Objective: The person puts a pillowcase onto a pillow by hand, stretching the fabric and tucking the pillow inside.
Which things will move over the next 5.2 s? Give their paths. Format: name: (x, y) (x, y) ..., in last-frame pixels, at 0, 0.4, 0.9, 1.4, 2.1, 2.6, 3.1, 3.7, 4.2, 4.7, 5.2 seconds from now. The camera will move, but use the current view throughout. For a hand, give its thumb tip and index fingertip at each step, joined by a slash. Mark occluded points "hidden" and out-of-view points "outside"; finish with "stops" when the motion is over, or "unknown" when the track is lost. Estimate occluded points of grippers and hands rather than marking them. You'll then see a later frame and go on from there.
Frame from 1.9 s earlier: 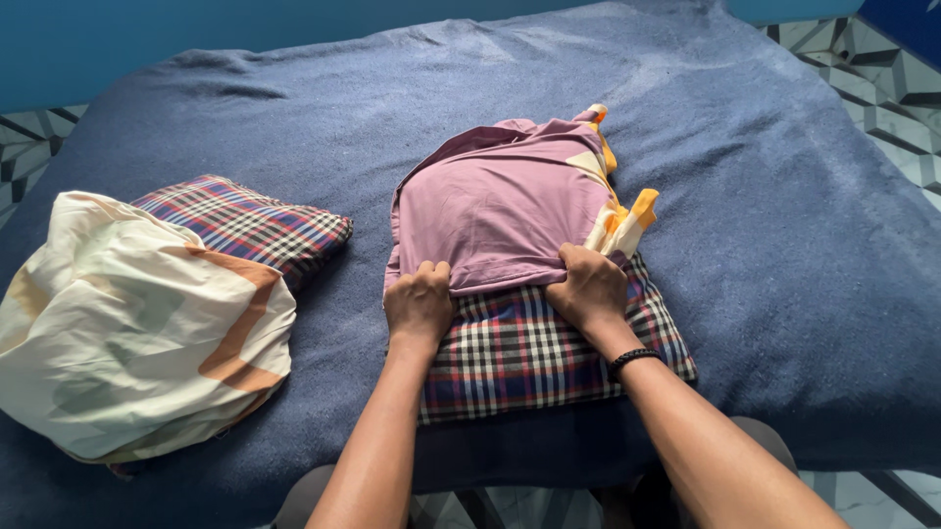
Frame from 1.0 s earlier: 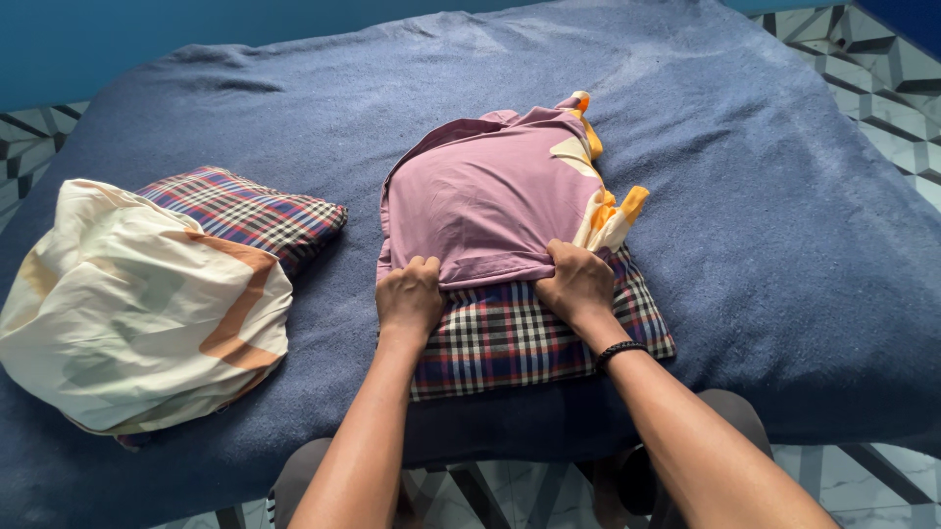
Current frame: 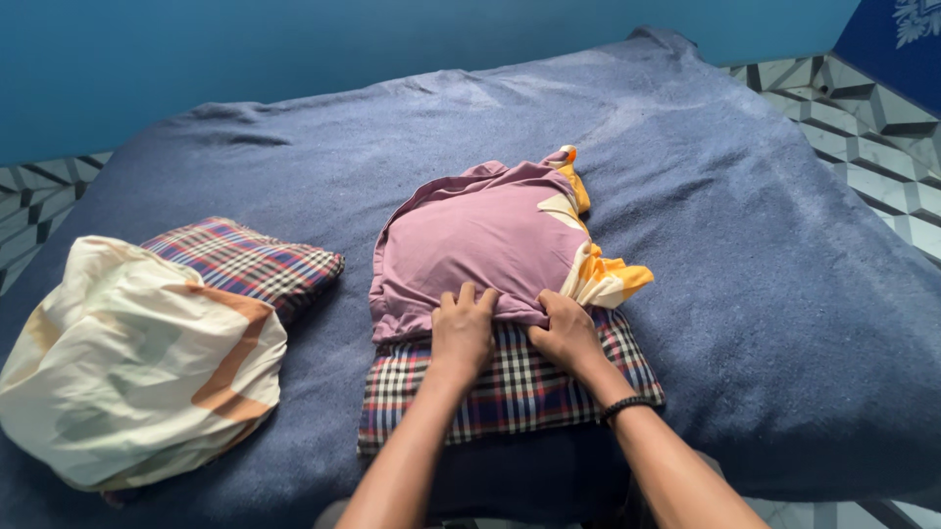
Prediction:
purple pillowcase with yellow and cream trim: (479, 247) (481, 234) (473, 229) (467, 227) (470, 229) (474, 228) (477, 233) (476, 232) (472, 236) (477, 234) (470, 238)
plaid pillow: (507, 370) (511, 356) (508, 354) (500, 354) (496, 356) (504, 353) (491, 367) (489, 365) (491, 369) (501, 366) (504, 364)
left hand: (483, 321)/(495, 293) (488, 315)/(491, 289) (490, 293)/(486, 278) (505, 285)/(505, 278) (525, 286)/(528, 267) (509, 267)/(486, 287) (484, 300)/(489, 284) (425, 284)/(428, 294) (435, 341)/(438, 320) (407, 326)/(400, 309) (430, 344)/(426, 334)
right hand: (535, 322)/(543, 312) (530, 313)/(540, 298) (528, 300)/(539, 291) (544, 301)/(536, 275) (560, 276)/(557, 264) (562, 283)/(561, 285) (494, 311)/(489, 266) (505, 308)/(495, 292) (503, 313)/(501, 301) (485, 318)/(476, 280) (441, 338)/(459, 340)

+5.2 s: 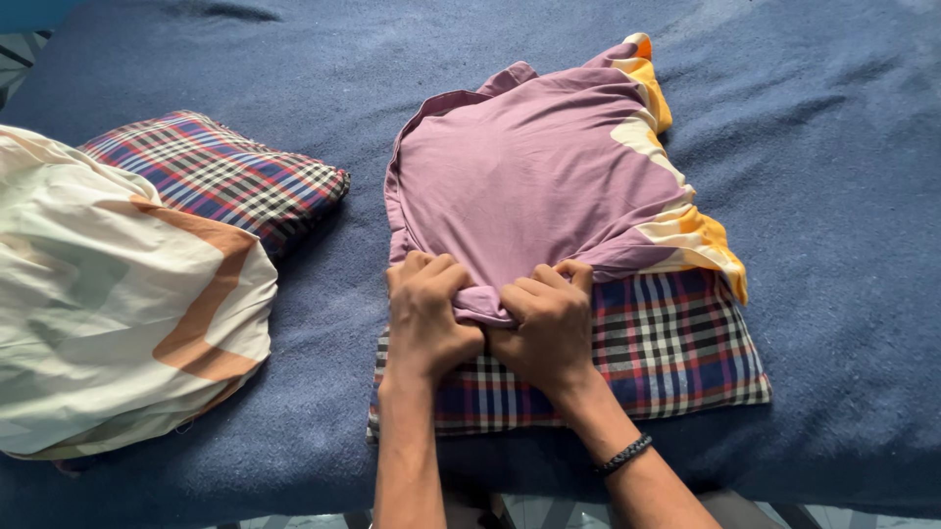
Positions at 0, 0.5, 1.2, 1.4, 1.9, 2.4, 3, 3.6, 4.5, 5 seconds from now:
purple pillowcase with yellow and cream trim: (537, 176) (527, 179) (528, 179) (531, 177) (531, 174) (528, 168) (531, 168) (542, 169) (569, 192) (558, 185)
plaid pillow: (566, 350) (566, 348) (575, 348) (579, 344) (597, 337) (598, 328) (588, 323) (591, 329) (575, 361) (563, 354)
left hand: (468, 311)/(465, 300) (431, 270)/(424, 260) (413, 289)/(421, 266) (426, 292)/(428, 271) (448, 304)/(438, 274) (447, 286)/(429, 271) (471, 253)/(448, 282) (488, 279)/(492, 229) (594, 316)/(592, 313) (587, 305)/(591, 275)
right hand: (485, 306)/(509, 313) (463, 324)/(464, 299) (422, 363)/(427, 293) (439, 329)/(434, 290) (461, 258)/(468, 241) (479, 277)/(484, 276) (575, 231)/(654, 223) (612, 258)/(628, 249) (668, 283)/(725, 257) (682, 279)/(714, 256)

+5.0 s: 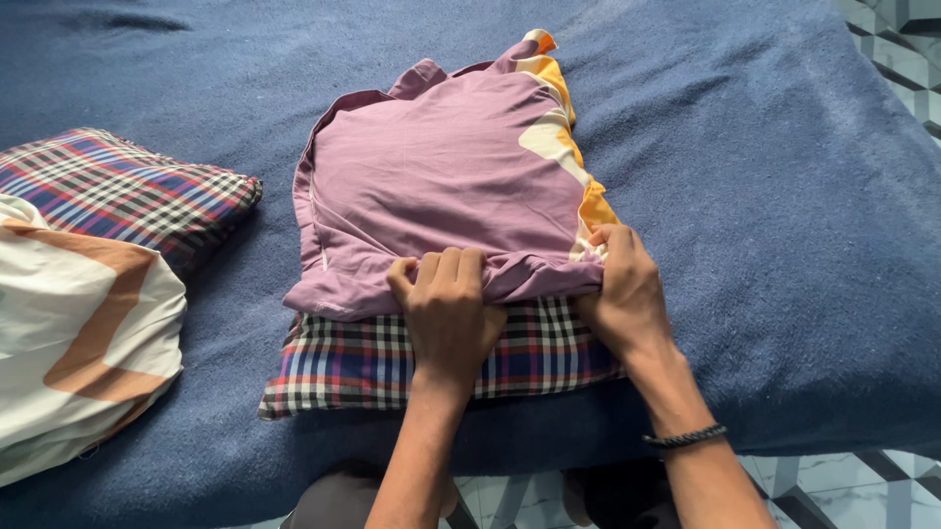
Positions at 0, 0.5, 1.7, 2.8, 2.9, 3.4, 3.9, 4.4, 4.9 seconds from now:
purple pillowcase with yellow and cream trim: (445, 179) (455, 183) outside (433, 90) (419, 94) (427, 94) (428, 87) (427, 98) (418, 131)
plaid pillow: (463, 345) (462, 347) (562, 63) (463, 218) (458, 227) (468, 231) (467, 224) (468, 246) (462, 274)
left hand: (481, 296)/(480, 266) (516, 321)/(485, 282) (481, 165)/(442, 116) (355, 262)/(334, 280) (359, 284)/(337, 307) (401, 173)/(387, 128) (383, 161)/(395, 140) (402, 172)/(412, 162) (389, 215)/(400, 224)
right hand: (575, 263)/(601, 239) (587, 279)/(630, 235) (374, 68)/(388, 28) (482, 212)/(502, 161) (486, 204)/(505, 157) (514, 166)/(512, 122) (512, 161)/(507, 111) (496, 167)/(490, 123) (501, 194)/(504, 191)

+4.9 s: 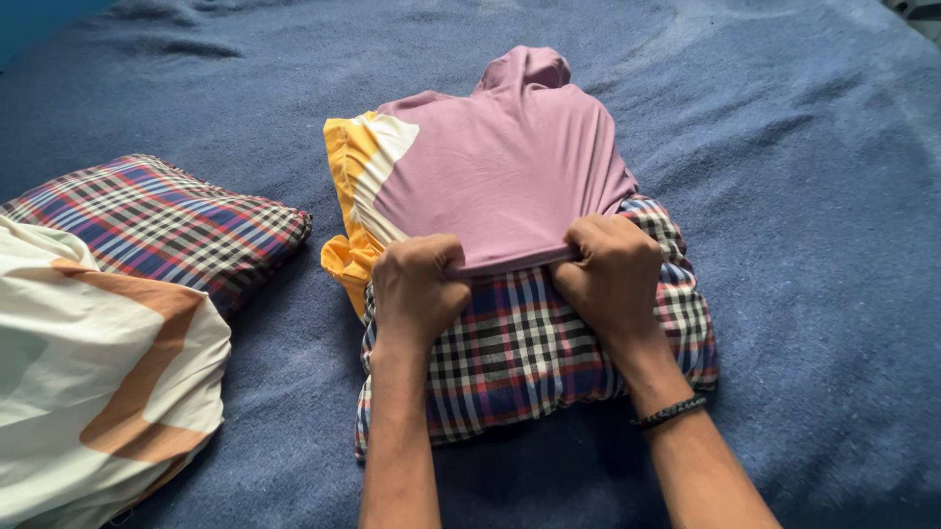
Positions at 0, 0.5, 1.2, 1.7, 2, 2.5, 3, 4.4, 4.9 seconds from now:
purple pillowcase with yellow and cream trim: (482, 173) (502, 184) (495, 172) (514, 170) (497, 176) (509, 172) (509, 170) (528, 175) (513, 175)
left hand: (443, 262)/(454, 273) (443, 280)/(451, 282) (565, 267)/(544, 249) (553, 260)/(550, 263) (620, 281)/(618, 250) (660, 224)/(635, 215) (668, 214)/(655, 217) (589, 267)/(553, 266) (471, 274)/(484, 262)
right hand: (572, 248)/(575, 244) (560, 291)/(568, 287) (605, 244)/(616, 237) (606, 255)/(616, 250) (629, 247)/(634, 219) (673, 247)/(651, 245) (645, 259)/(618, 252) (680, 276)/(665, 241) (568, 285)/(556, 269)

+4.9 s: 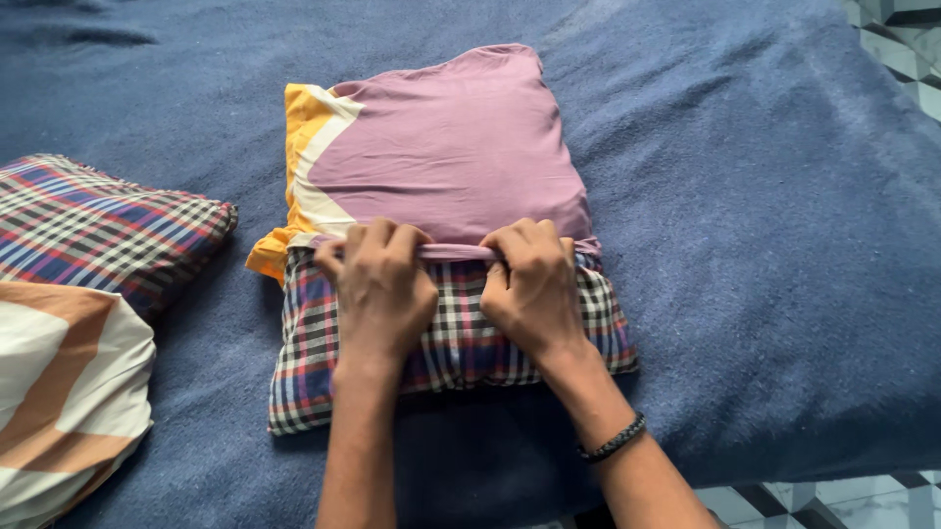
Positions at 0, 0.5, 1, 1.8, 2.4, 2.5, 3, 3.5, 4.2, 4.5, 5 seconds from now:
purple pillowcase with yellow and cream trim: (438, 159) (434, 168) (435, 171) (433, 165) (427, 168) (421, 168) (438, 166) (452, 185) (449, 183) (445, 177) (444, 192)
plaid pillow: (453, 320) (454, 332) (468, 329) (478, 313) (527, 289) (527, 285) (518, 291) (517, 319) (517, 324) (508, 327) (482, 329)
left hand: (406, 260)/(419, 248) (391, 243)/(382, 251) (302, 265)/(305, 249) (312, 254)/(322, 240) (330, 286)/(345, 273) (332, 297)/(348, 278) (311, 297)/(319, 293) (419, 307)/(425, 263) (498, 256)/(497, 258) (537, 249)/(525, 219) (522, 271)/(512, 273)
right hand: (498, 264)/(487, 249) (418, 291)/(422, 240) (410, 267)/(414, 250) (333, 285)/(347, 245) (397, 216)/(399, 205) (401, 205)/(405, 197) (367, 248)/(380, 251) (484, 271)/(510, 288) (589, 222)/(588, 215) (586, 226)/(589, 230) (588, 243)/(600, 217)

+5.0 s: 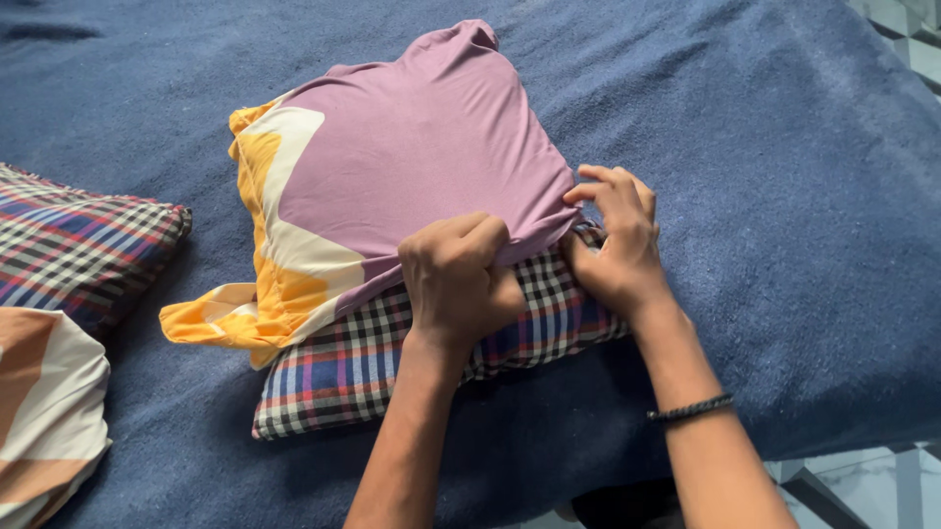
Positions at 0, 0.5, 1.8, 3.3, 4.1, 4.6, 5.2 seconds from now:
purple pillowcase with yellow and cream trim: (400, 179) (403, 183) (406, 189) (417, 198) (433, 202) (420, 181) (422, 177)
plaid pillow: (448, 326) (444, 328) (437, 346) (447, 347) (453, 345) (453, 337) (491, 329)
left hand: (488, 263)/(477, 265) (496, 271)/(477, 275) (593, 371)/(611, 249) (635, 337)/(595, 239) (626, 285)/(586, 250) (421, 281)/(433, 247) (325, 298)/(317, 297)
right hand: (559, 229)/(571, 201) (593, 217)/(575, 220) (597, 241)/(588, 223) (599, 230)/(593, 217) (638, 267)/(630, 252) (561, 261)/(566, 262) (346, 359)/(353, 298)

